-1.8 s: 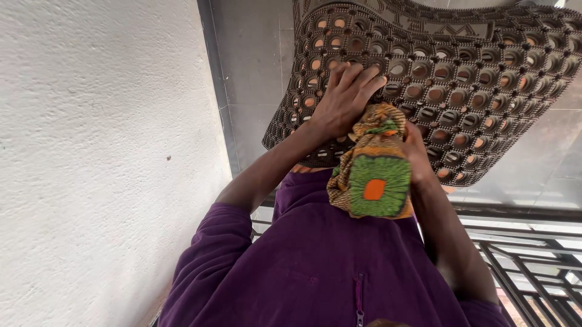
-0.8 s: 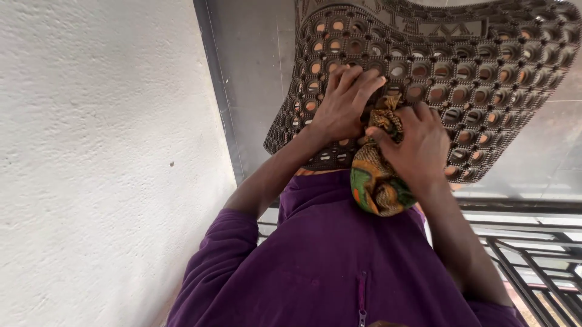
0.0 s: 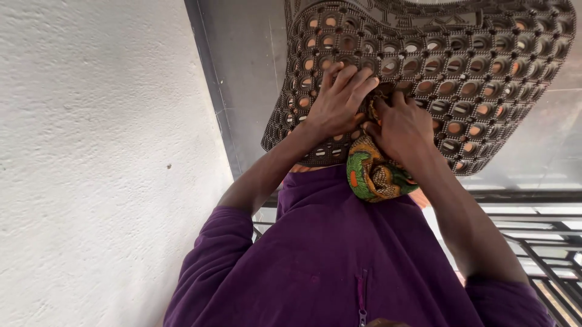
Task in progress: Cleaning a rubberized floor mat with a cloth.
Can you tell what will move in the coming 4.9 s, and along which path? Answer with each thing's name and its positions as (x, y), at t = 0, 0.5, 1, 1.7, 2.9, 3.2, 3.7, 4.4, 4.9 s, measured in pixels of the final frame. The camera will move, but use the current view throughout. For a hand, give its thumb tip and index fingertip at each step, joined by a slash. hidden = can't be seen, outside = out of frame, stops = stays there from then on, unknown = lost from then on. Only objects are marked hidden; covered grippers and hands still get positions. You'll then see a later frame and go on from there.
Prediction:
green and orange patterned cloth: (376, 165) (380, 162) (378, 161) (424, 181) (418, 153) (413, 154) (402, 160) (407, 172) (403, 177)
brown perforated rubber floor mat: (411, 80) (412, 75) (413, 76) (406, 73) (406, 66) (413, 68) (420, 69) stops
left hand: (364, 107)/(374, 79) (364, 109)/(370, 75) (363, 108)/(370, 78) (366, 111)/(369, 76) (358, 112)/(370, 63) (358, 118)/(370, 76) (377, 121)/(378, 111) (384, 120)/(393, 104) (388, 114)/(392, 100)
right hand: (366, 127)/(381, 103) (385, 129)/(390, 113) (375, 139)/(388, 103) (435, 175)/(416, 136) (413, 137)/(401, 117) (407, 137)/(419, 119) (402, 141)/(410, 100) (402, 144)/(400, 140) (381, 143)/(388, 120)

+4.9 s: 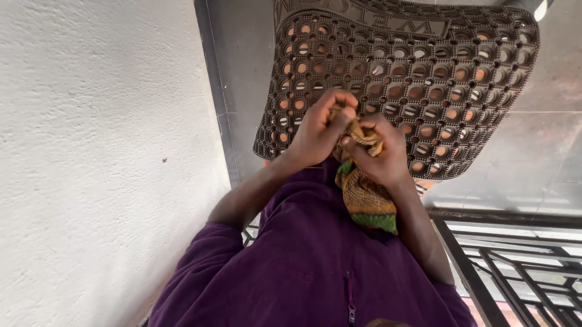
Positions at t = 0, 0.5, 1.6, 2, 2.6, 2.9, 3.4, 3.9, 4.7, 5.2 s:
green and orange patterned cloth: (366, 177) (362, 172) (368, 161) (366, 161) (365, 165) (399, 171) (372, 165) (368, 166) (374, 171) (375, 172)
brown perforated rubber floor mat: (396, 84) (396, 84) (381, 84) (384, 82) (374, 79) (374, 79) (374, 79) (374, 79) (383, 84) (383, 87)
left hand: (351, 117)/(357, 104) (347, 124)/(348, 109) (316, 110)/(316, 90) (327, 109)/(340, 69) (346, 117)/(354, 121) (362, 131)/(367, 104) (360, 137)/(361, 103) (344, 118)/(337, 125) (328, 116)/(349, 84) (327, 117)/(339, 89)
right hand: (349, 146)/(354, 123) (358, 128)/(356, 118) (367, 121)/(367, 112) (356, 121)/(360, 122) (355, 134)/(358, 121) (433, 153)/(429, 141) (374, 123)/(376, 110) (345, 129)/(349, 118) (352, 124)/(344, 112) (352, 119)/(342, 112)

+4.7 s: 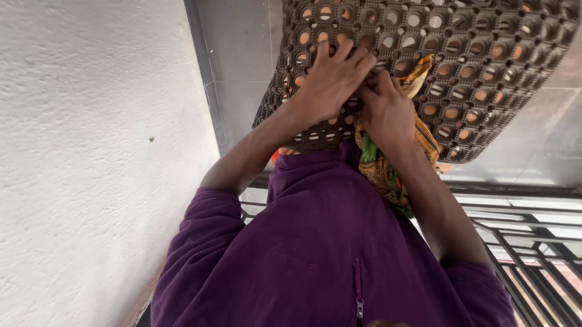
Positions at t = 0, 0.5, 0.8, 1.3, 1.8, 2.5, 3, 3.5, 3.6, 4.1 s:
green and orange patterned cloth: (393, 154) (397, 156) (415, 151) (413, 154) (402, 151) (392, 142) (390, 144) (389, 152) (394, 159) (383, 152)
brown perforated rubber floor mat: (411, 56) (418, 59) (397, 57) (410, 59) (405, 53) (409, 54) (409, 50) (412, 51) (412, 57) (408, 54)
left hand: (341, 92)/(368, 55) (344, 93)/(362, 61) (383, 107)/(387, 64) (362, 99)/(377, 76) (362, 100)/(386, 72) (355, 84)/(388, 47) (360, 85)/(390, 48) (364, 104)/(393, 57) (363, 103)/(393, 59) (360, 84)/(397, 44)
right hand: (370, 102)/(362, 88) (373, 97)/(362, 89) (403, 93)/(407, 88) (383, 103)/(380, 93) (379, 109)/(377, 86) (386, 94)/(384, 83) (386, 92)/(390, 80) (378, 97)/(382, 74) (385, 93)/(379, 75) (374, 98)/(382, 73)

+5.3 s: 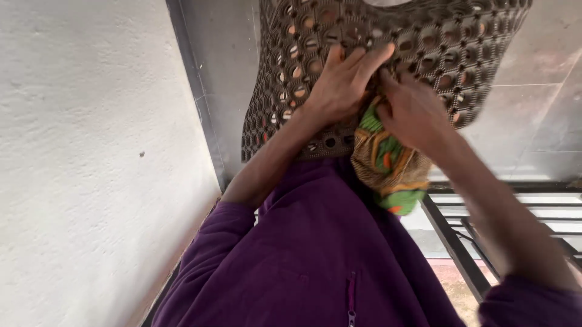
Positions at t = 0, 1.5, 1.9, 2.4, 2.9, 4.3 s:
green and orange patterned cloth: (388, 156) (385, 149) (387, 149) (461, 139) (402, 134) (377, 146)
brown perforated rubber floor mat: (368, 59) (370, 69) (372, 66) (374, 71) (374, 69) (380, 61)
left hand: (369, 80)/(383, 51) (361, 79)/(381, 52) (364, 83)/(382, 53) (366, 81)/(387, 55) (371, 99)/(388, 51) (366, 95)/(377, 89)
right hand: (388, 107)/(384, 76) (396, 107)/(383, 93) (398, 112)/(388, 98) (496, 138)/(489, 135) (428, 95)/(423, 87) (365, 131)/(384, 109)

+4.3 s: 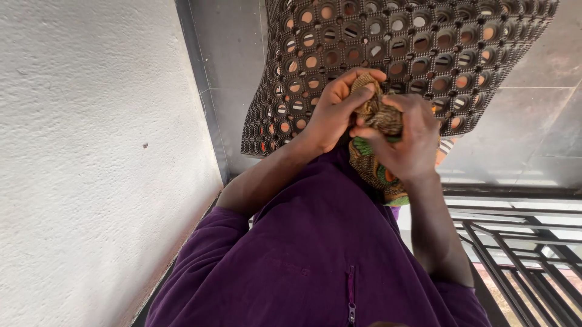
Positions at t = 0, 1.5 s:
green and orange patterned cloth: (380, 141) (394, 144)
left hand: (370, 87)/(382, 82) (337, 91)/(343, 68)
right hand: (368, 125)/(388, 103) (409, 107)/(411, 103)

